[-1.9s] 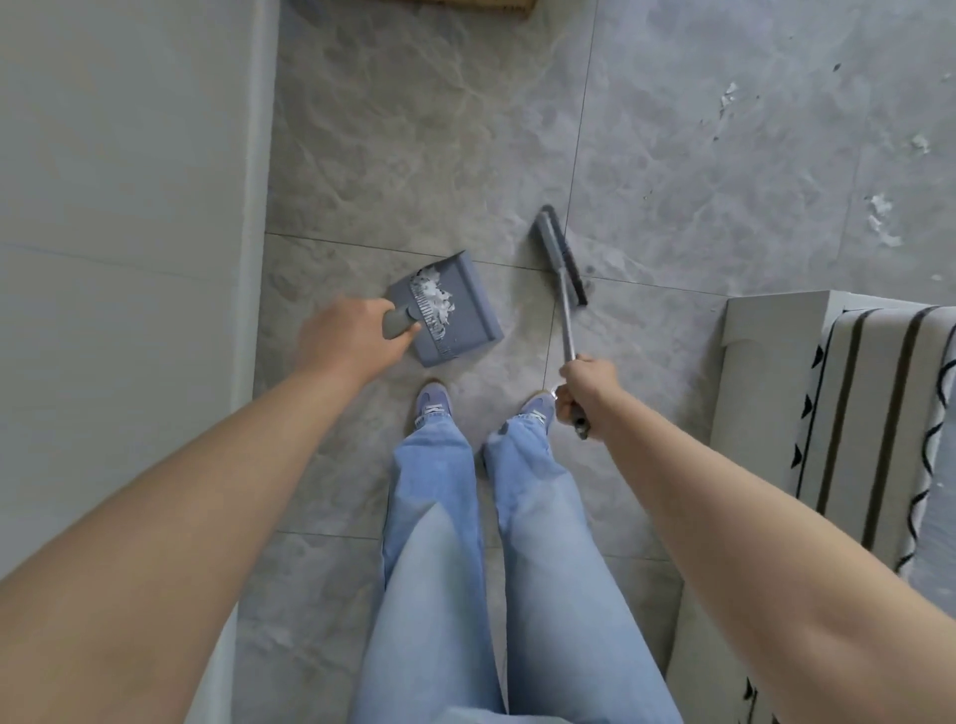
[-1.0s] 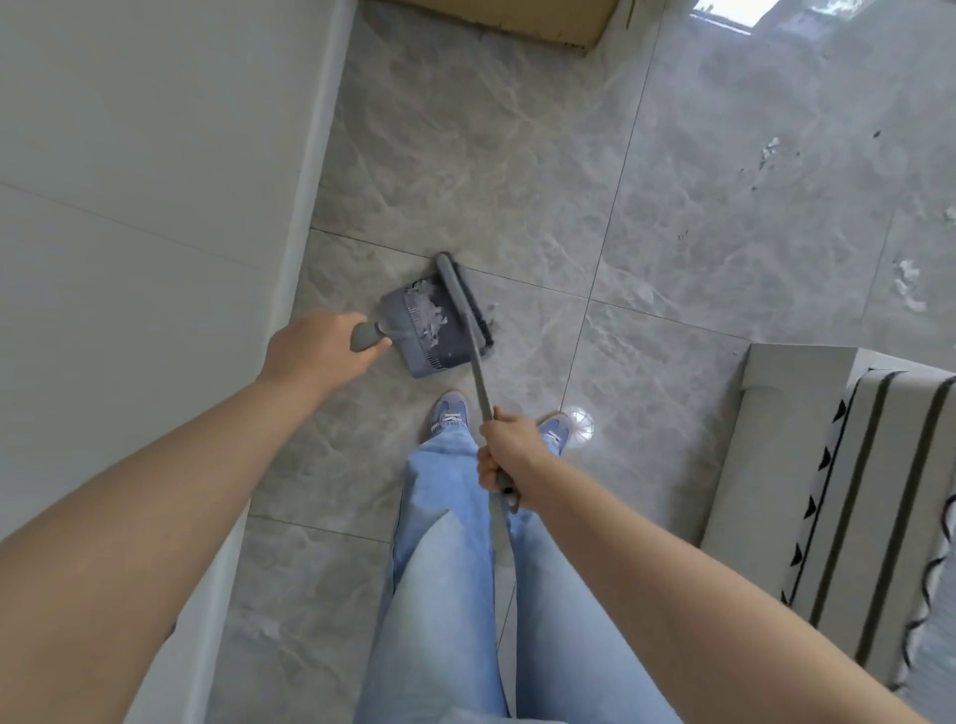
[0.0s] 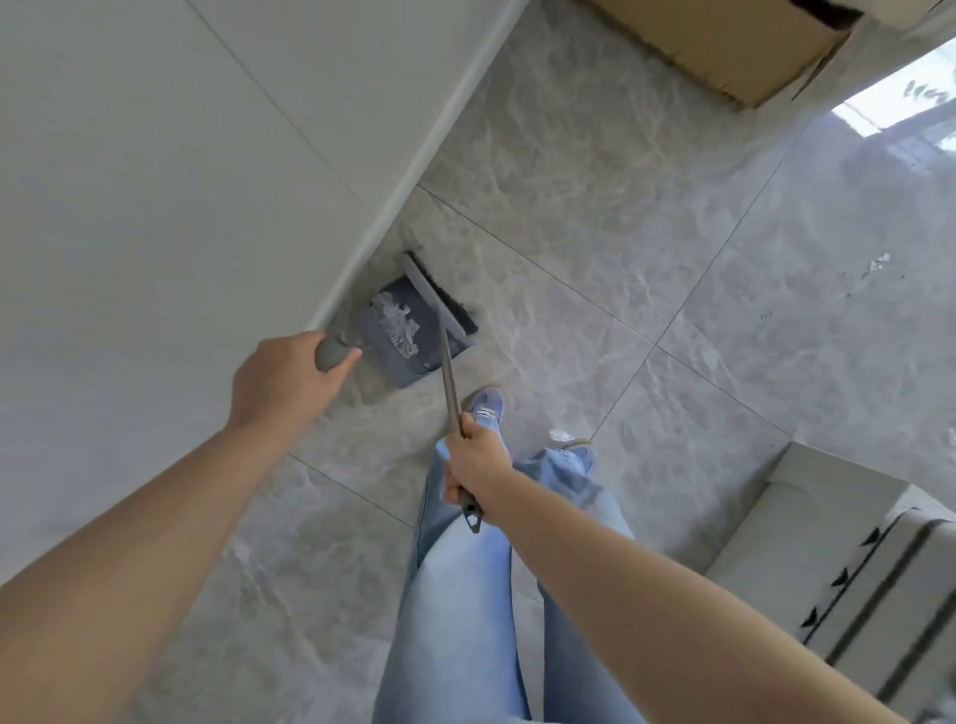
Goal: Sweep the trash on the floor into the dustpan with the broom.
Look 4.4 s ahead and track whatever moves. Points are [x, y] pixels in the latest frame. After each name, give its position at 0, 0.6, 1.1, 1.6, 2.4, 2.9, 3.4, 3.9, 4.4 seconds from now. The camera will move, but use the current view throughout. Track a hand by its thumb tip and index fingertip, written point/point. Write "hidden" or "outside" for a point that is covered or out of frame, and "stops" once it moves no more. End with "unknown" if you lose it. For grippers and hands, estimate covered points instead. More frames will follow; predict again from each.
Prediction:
gray long-handled dustpan: [403, 328] [402, 323] [452, 287] [517, 302] [701, 386] [837, 464] [885, 508] [891, 517] [894, 513]
gray broom with metal handle: [444, 331] [472, 317] [548, 264] [542, 319] [692, 409] [885, 537] [876, 538] [857, 537] [900, 561]
left hand: [357, 349]/[329, 369] [334, 352]/[310, 376] [415, 313]/[387, 329] [512, 296]/[480, 300] [696, 382]/[659, 368] [813, 449]/[781, 432] [868, 495]/[835, 476] [868, 497]/[839, 482] [870, 488]/[841, 472]
right hand: [456, 442]/[442, 418] [472, 426]/[463, 412] [538, 366]/[531, 356] [531, 433]/[518, 423] [644, 504]/[644, 472] [826, 611]/[835, 583] [822, 619]/[816, 587] [793, 610]/[777, 578] [834, 632]/[830, 607]

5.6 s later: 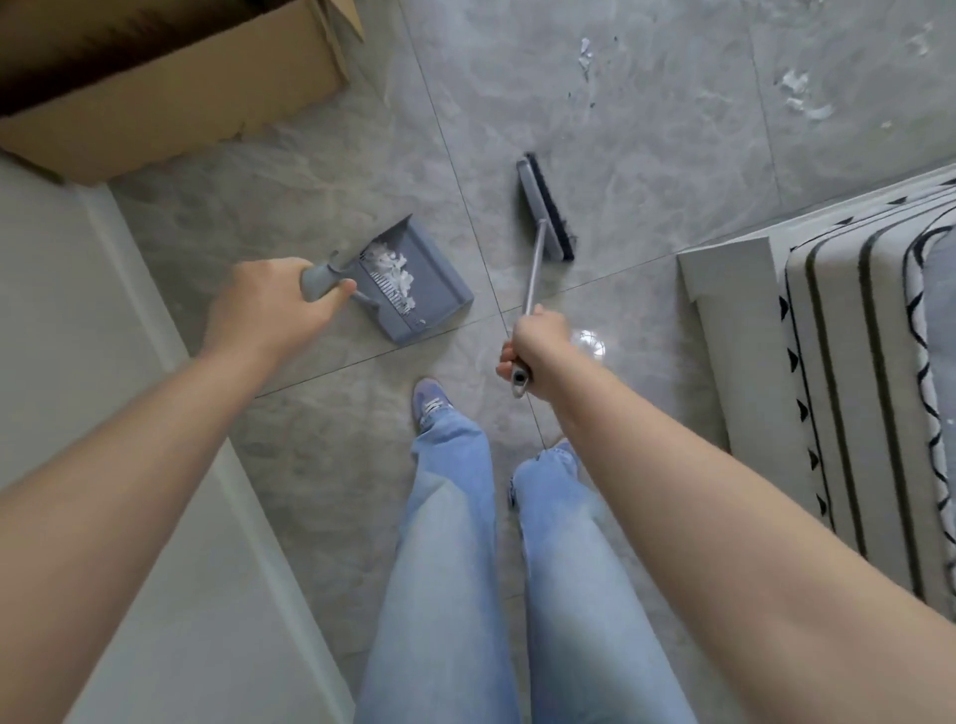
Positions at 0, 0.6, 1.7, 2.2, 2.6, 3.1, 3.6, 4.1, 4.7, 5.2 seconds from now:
gray long-handled dustpan: [406, 281] [330, 259] [229, 291] [272, 255] [325, 185] [429, 72] [500, 19] outside outside outside
gray broom with metal handle: [541, 239] [401, 228] [363, 196] [343, 180] [406, 102] [510, 31] [533, 60] outside outside outside
left hand: [348, 279]/[310, 310] [268, 276]/[230, 308] [204, 314]/[174, 345] [220, 255]/[194, 289] [285, 201]/[259, 232] [383, 78]/[350, 122] [443, 12]/[415, 44] outside outside outside
right hand: [529, 335]/[513, 321] [435, 365]/[433, 326] [424, 304]/[403, 292] [432, 311]/[412, 311] [465, 219]/[446, 215] [584, 184]/[561, 185] [572, 207]/[545, 199] [557, 16]/[542, 20] outside [455, 8]/outside

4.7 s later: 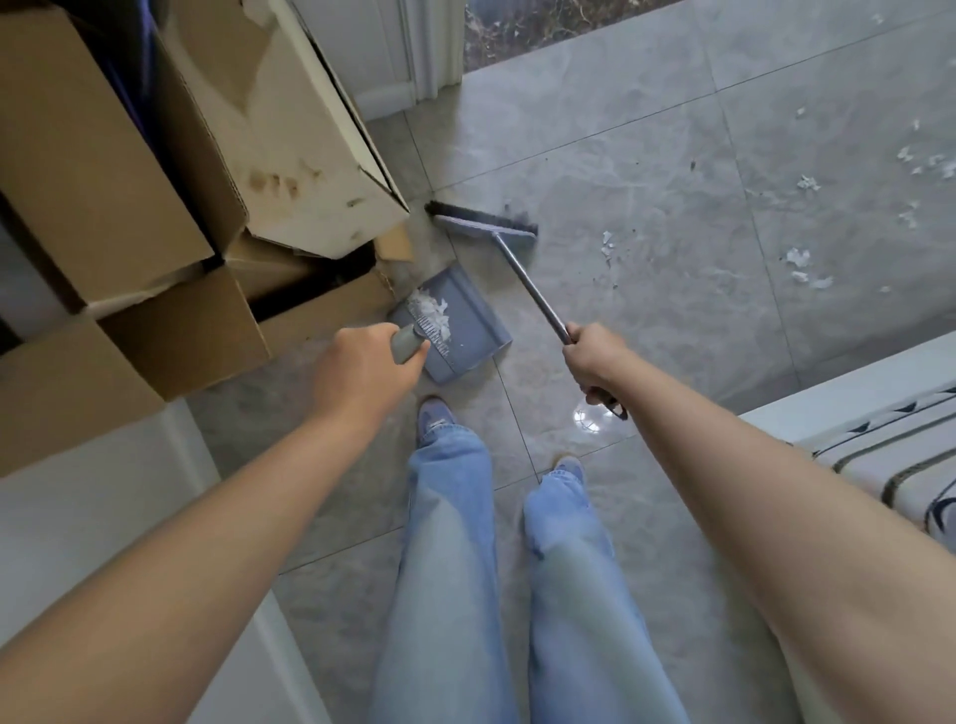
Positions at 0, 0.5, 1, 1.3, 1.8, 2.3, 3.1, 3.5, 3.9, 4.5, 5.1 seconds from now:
gray long-handled dustpan: [448, 324] [469, 309] [601, 266] [652, 257] [674, 261] [735, 288] [811, 328] [820, 321] [805, 308] [743, 254] [562, 49]
gray broom with metal handle: [508, 254] [486, 324] [731, 233] [749, 238] [733, 270] [770, 302] [792, 354] [849, 379] [808, 341] [764, 294] [689, 83]
left hand: [422, 339]/[392, 361] [447, 321]/[417, 343] [573, 283]/[533, 297] [613, 263]/[578, 281] [620, 266]/[582, 285] [694, 285]/[661, 292] [778, 316]/[753, 318] [774, 318]/[755, 321] [772, 317]/[740, 323] [728, 272]/[696, 273] [534, 25]/[497, 39]
right hand: [580, 349]/[559, 345] [548, 445]/[537, 432] [747, 335]/[734, 311] [743, 328]/[721, 319] [723, 393]/[715, 367] [764, 424]/[753, 400] [762, 458]/[752, 435] [815, 463]/[806, 445] [776, 442]/[766, 411] [748, 409]/[739, 381] [700, 192]/[691, 173]

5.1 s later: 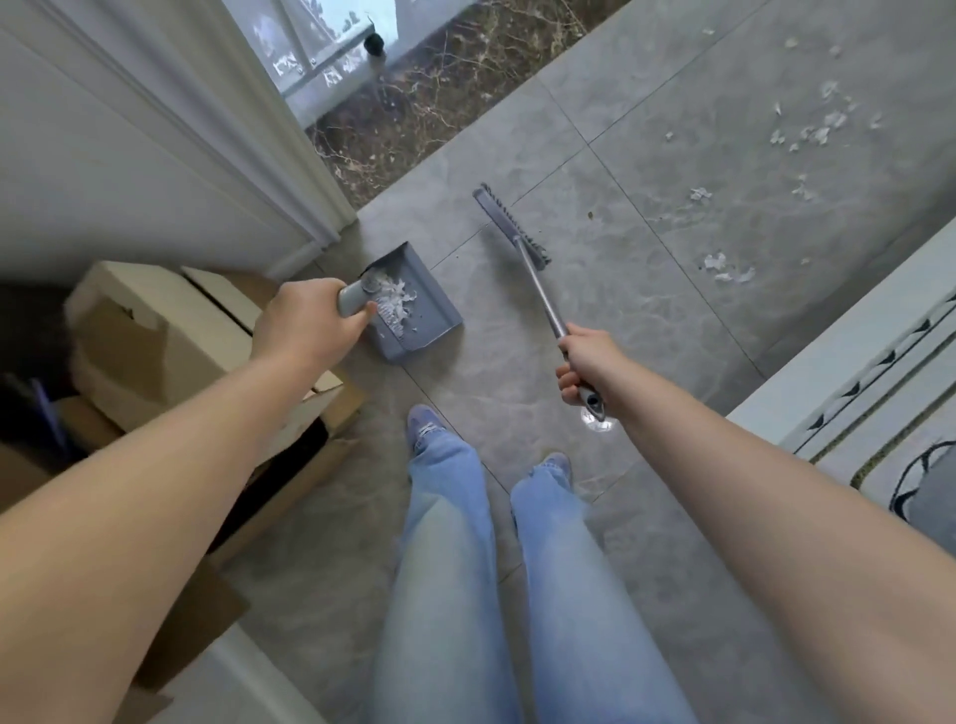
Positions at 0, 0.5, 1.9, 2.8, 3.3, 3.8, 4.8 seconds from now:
gray long-handled dustpan: [403, 303] [377, 273] [370, 239] [477, 204] [550, 177] [588, 175] [629, 196]
gray broom with metal handle: [527, 261] [448, 263] [414, 210] [512, 227] [655, 157] [592, 217] [673, 219]
left hand: [372, 300]/[347, 318] [333, 259]/[313, 284] [283, 254]/[265, 286] [430, 202]/[404, 220] [518, 174]/[495, 185] [546, 159]/[518, 170] [586, 175]/[553, 181]
right hand: [567, 352]/[559, 323] [468, 361]/[463, 333] [447, 305]/[436, 297] [528, 323]/[518, 306] [656, 244]/[652, 229] [602, 319]/[598, 304] [666, 322]/[661, 305]

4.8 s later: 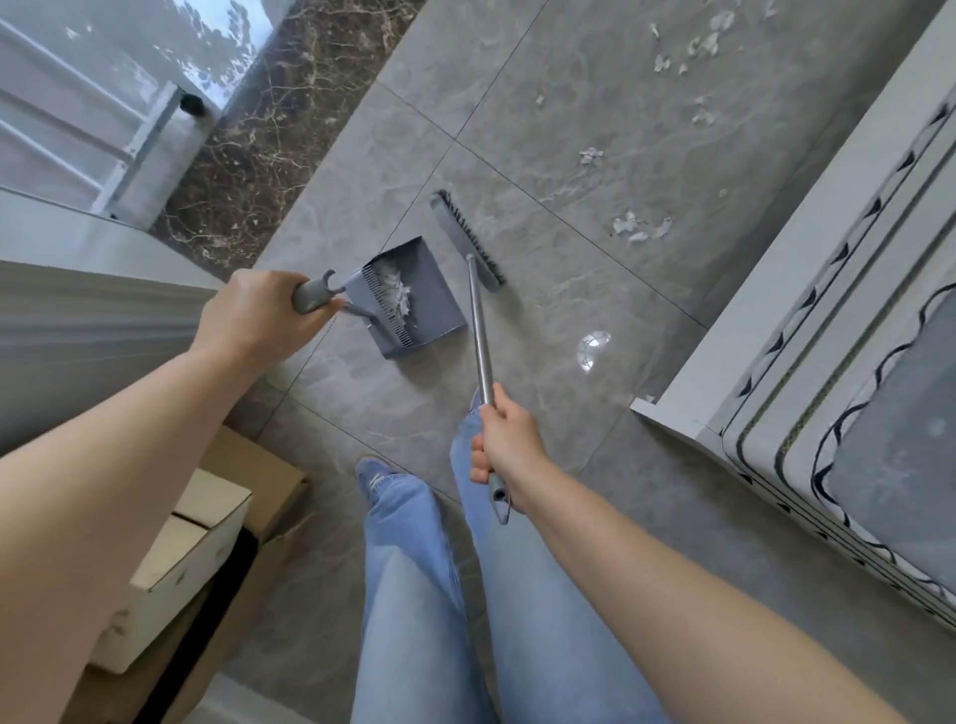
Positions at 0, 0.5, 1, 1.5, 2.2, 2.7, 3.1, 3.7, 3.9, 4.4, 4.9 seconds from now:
gray long-handled dustpan: [403, 299] [500, 270] [584, 233] [590, 226] [599, 204] [613, 209] [633, 193] [648, 159] [644, 166] [621, 165] [528, 142]
gray broom with metal handle: [475, 291] [523, 302] [664, 250] [699, 330] [654, 292] [640, 257] [738, 248] [656, 202] [704, 207] [641, 197] [708, 89]
large clump of white paper scraps: [636, 227] [636, 227] [636, 227] [636, 227] [636, 227] [636, 227] [636, 227] [562, 229] [545, 233] hidden hidden
left hand: [340, 299]/[306, 318] [448, 267]/[407, 286] [542, 215]/[502, 222] [577, 197]/[539, 199] [591, 204]/[554, 203] [593, 210]/[555, 200] [587, 178]/[552, 191] [605, 157]/[570, 170] [597, 159]/[557, 172] [588, 160]/[550, 173] [478, 156]/[441, 171]
right hand: [488, 414]/[493, 381] [520, 428]/[516, 401] [673, 349]/[672, 328] [622, 399]/[638, 383] [583, 354]/[576, 342] [586, 316]/[579, 308] [697, 330]/[692, 314] [613, 285]/[595, 281] [645, 297]/[642, 289] [596, 294]/[579, 291] [669, 185]/[665, 170]

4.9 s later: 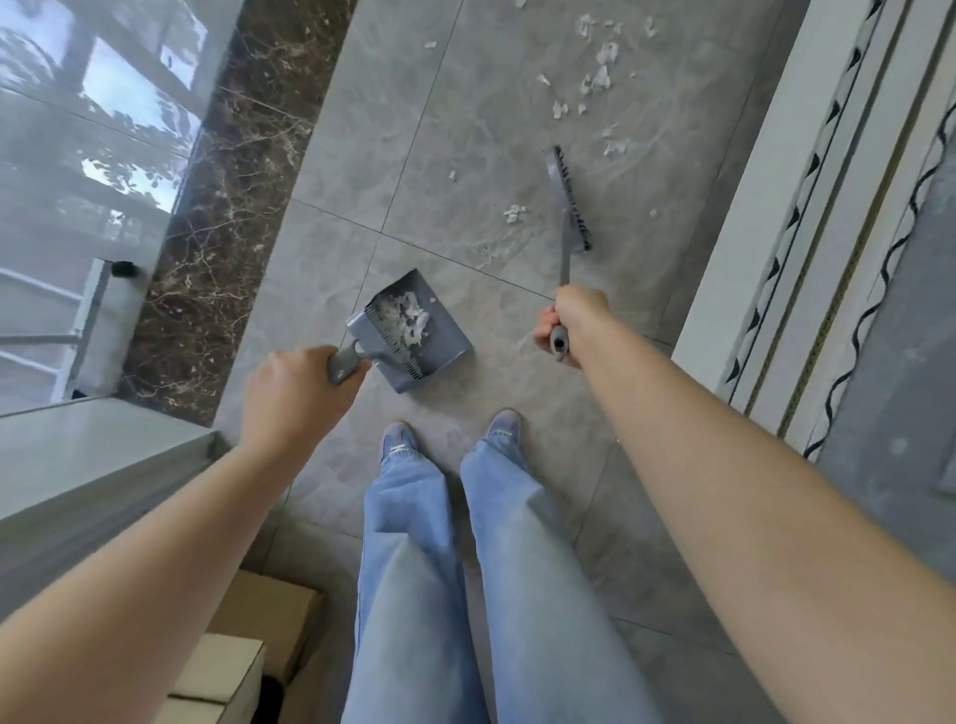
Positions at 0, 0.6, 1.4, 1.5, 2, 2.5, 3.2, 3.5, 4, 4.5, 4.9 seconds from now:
gray long-handled dustpan: [409, 330] [388, 334] [390, 338] [388, 339] [312, 351] [144, 329] [62, 323] [36, 322] [110, 184] [222, 106] [250, 79]
gray broom with metal handle: [568, 227] [452, 304] [445, 284] [437, 305] [406, 263] [315, 253] [200, 290] [86, 325] [271, 123] [299, 131] [353, 89]
left hand: [364, 361]/[332, 386] [352, 364]/[327, 390] [351, 362]/[326, 393] [350, 365]/[326, 394] [195, 389]/[170, 424] [48, 334]/[25, 361] [18, 339]/outside outside [82, 172]/[52, 197] [161, 100]/[131, 126] [175, 92]/[146, 117]
right hand: [560, 314]/[550, 307] [476, 408]/[479, 383] [476, 394]/[477, 365] [467, 405]/[466, 380] [453, 373]/[450, 343] [332, 344]/[323, 325] [216, 395]/[241, 368] [140, 409]/[112, 402] [312, 207]/[296, 206] [300, 230]/[278, 235] [340, 208]/[351, 202]

